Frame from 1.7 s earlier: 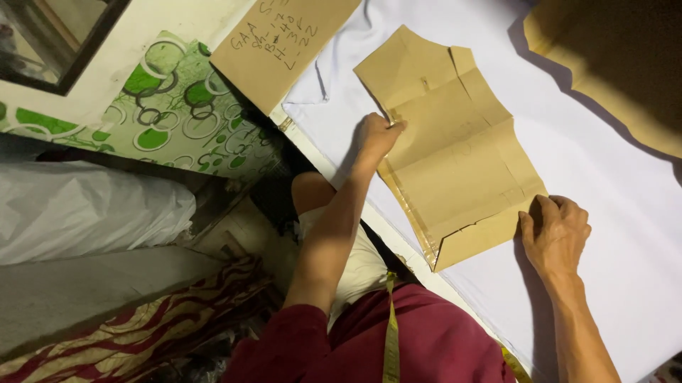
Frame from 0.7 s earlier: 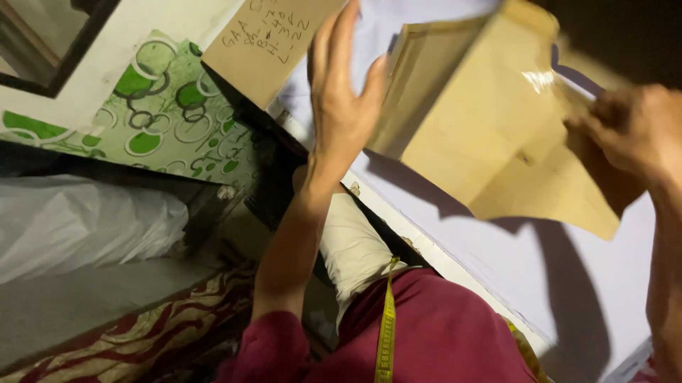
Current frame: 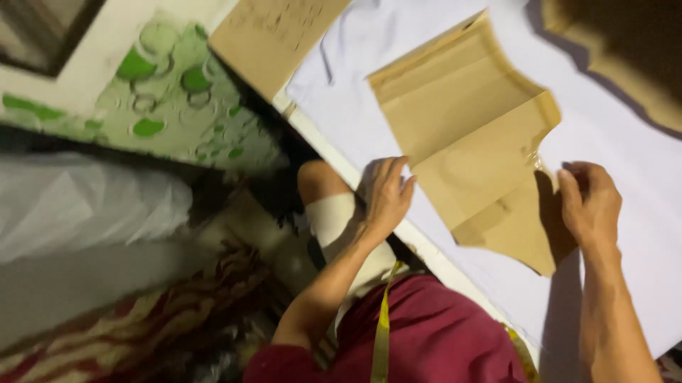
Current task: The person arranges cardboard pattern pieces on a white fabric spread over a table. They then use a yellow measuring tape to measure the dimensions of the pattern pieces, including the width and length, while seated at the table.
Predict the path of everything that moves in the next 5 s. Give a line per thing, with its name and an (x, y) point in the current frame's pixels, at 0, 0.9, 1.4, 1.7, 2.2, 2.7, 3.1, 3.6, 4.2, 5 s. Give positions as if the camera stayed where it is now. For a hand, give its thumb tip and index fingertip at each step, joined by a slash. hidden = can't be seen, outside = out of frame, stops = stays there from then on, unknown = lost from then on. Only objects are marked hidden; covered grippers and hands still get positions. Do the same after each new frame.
brown cardboard bodice pattern: (477, 144) (504, 177) (520, 197) stops
large white fabric: (586, 149) (547, 102) (546, 77) (546, 77) (553, 91) (523, 69) (509, 70) (566, 60) (486, 49) (486, 49)
cardboard card with handwritten measurements: (275, 32) (275, 32) (271, 4) outside outside stops
creased brown cardboard pattern with folded edges: (623, 48) (623, 48) (623, 48) (623, 48) (623, 48) (623, 48) (623, 48) outside (499, 0) (296, 64)
left hand: (411, 175)/(409, 157) (408, 162)/(405, 139) (300, 53)/(298, 27) outside outside (413, 102)/(422, 105) (402, 61)/(406, 61) outside (447, 39)/(432, 74) (256, 54)/(255, 62)

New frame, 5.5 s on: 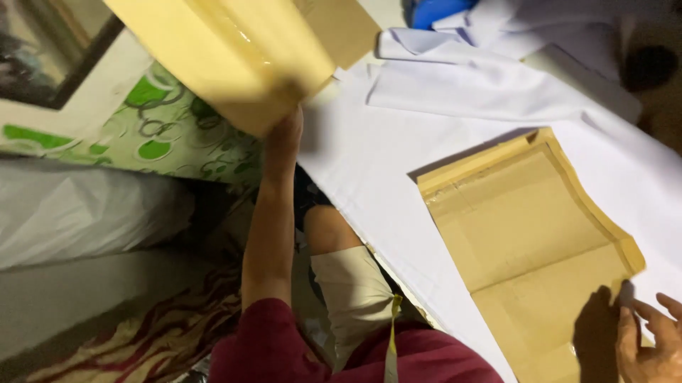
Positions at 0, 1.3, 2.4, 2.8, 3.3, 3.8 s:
large white fabric: (522, 122) (617, 199) (581, 237) (553, 228) (597, 244) (564, 271)
creased brown cardboard pattern with folded edges: (234, 53) (307, 49) stops
left hand: (260, 78)/(243, 66) (432, 58)/(454, 40) (394, 112)/(403, 103) (424, 96)/(425, 91) (430, 71)/(451, 61) (369, 108)/(383, 99)
right hand: (628, 308)/(634, 302) outside outside outside (680, 329)/outside (599, 376)/(609, 359)

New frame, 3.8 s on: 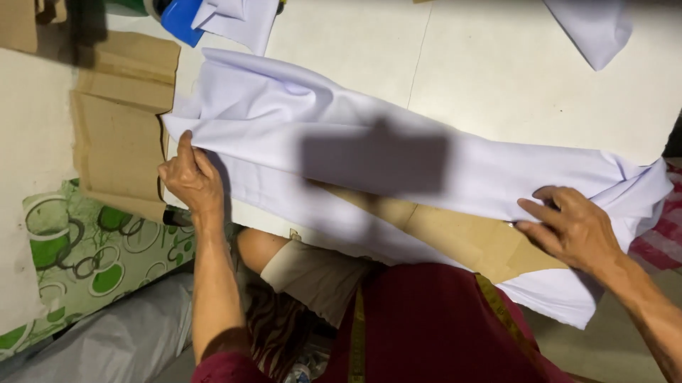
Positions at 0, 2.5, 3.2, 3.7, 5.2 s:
brown cardboard bodice pattern: (442, 229) (442, 229) (479, 144) (403, 140) (424, 145)
large white fabric: (416, 165) (426, 43) stops
left hand: (184, 147)/(187, 132) (284, 93)/(263, 78) (333, 122)/(319, 113) (262, 137)/(254, 151) (381, 197)/(358, 168)
right hand: (522, 221)/(524, 200) (475, 165)/(495, 122) (455, 162)/(472, 122) (581, 184)/(603, 169) (491, 232)/(493, 216)

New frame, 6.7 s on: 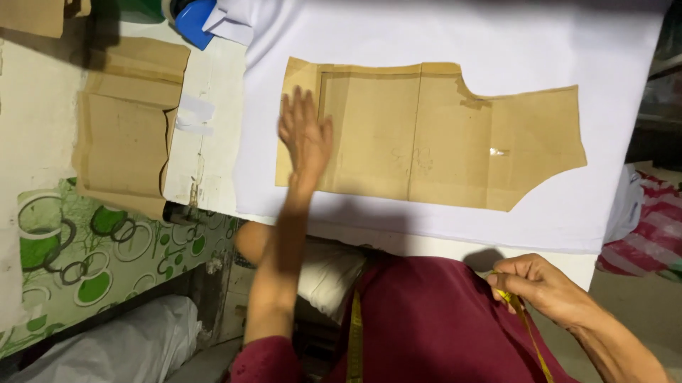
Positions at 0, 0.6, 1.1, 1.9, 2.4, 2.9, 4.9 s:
yellow measuring tape: (511, 300) (491, 253) (396, 226) (368, 182) (340, 181) (336, 172) (534, 116)
left hand: (329, 120)/(309, 94) (409, 252)/(414, 247) (351, 227)/(353, 227) (291, 131)/(294, 134) (297, 90)/(300, 88) (294, 78)/(296, 83) (479, 119)/(484, 134)
right hand: (487, 280)/(498, 302) (567, 267)/(579, 264) (429, 220)/(431, 225) (397, 197)/(398, 206) (345, 199)/(349, 208) (341, 187)/(351, 197) unknown

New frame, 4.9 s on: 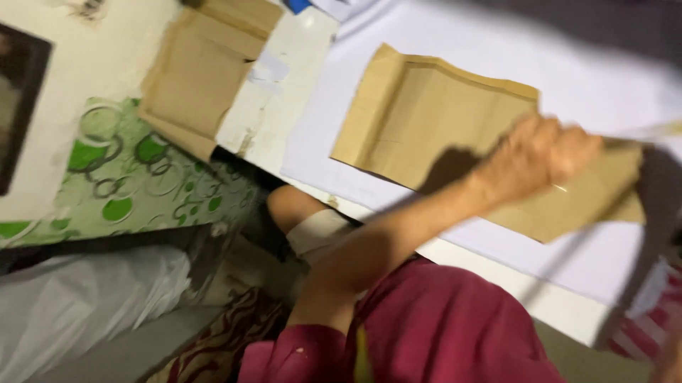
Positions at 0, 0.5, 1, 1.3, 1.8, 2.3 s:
yellow measuring tape: (639, 133) (604, 102) (544, 125) (532, 120) (525, 118) (503, 126)
left hand: (568, 131)/(568, 147) (487, 110)/(488, 68) (527, 120)/(537, 118) (519, 111)/(534, 111) (516, 121)/(528, 111) (471, 92)/(488, 72)

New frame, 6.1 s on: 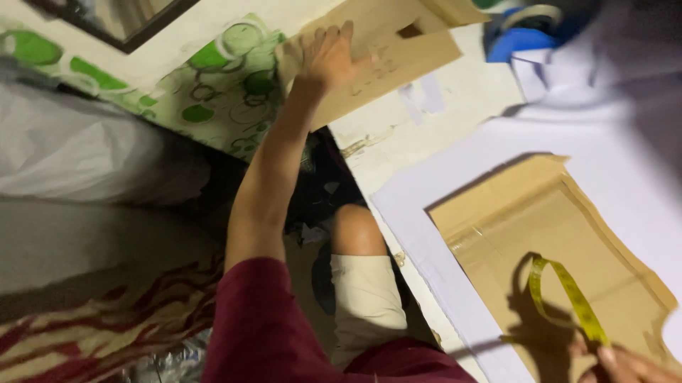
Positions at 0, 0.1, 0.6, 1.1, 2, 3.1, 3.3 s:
creased brown cardboard pattern with folded edges: (368, 27) (379, 37) (377, 77) stops
yellow measuring tape: (581, 309) (598, 307) (624, 325) (637, 338) (608, 331) outside outside
left hand: (373, 51)/(351, 29) (408, 71)/(390, 31) (673, 333)/(647, 330) (604, 295)/(584, 286) (445, 192)/(454, 192) outside (599, 379)/(585, 365)
right hand: (607, 340)/(580, 351) (614, 332)/(588, 343) (640, 331)/(612, 328) (657, 377)/(635, 368) outside outside outside

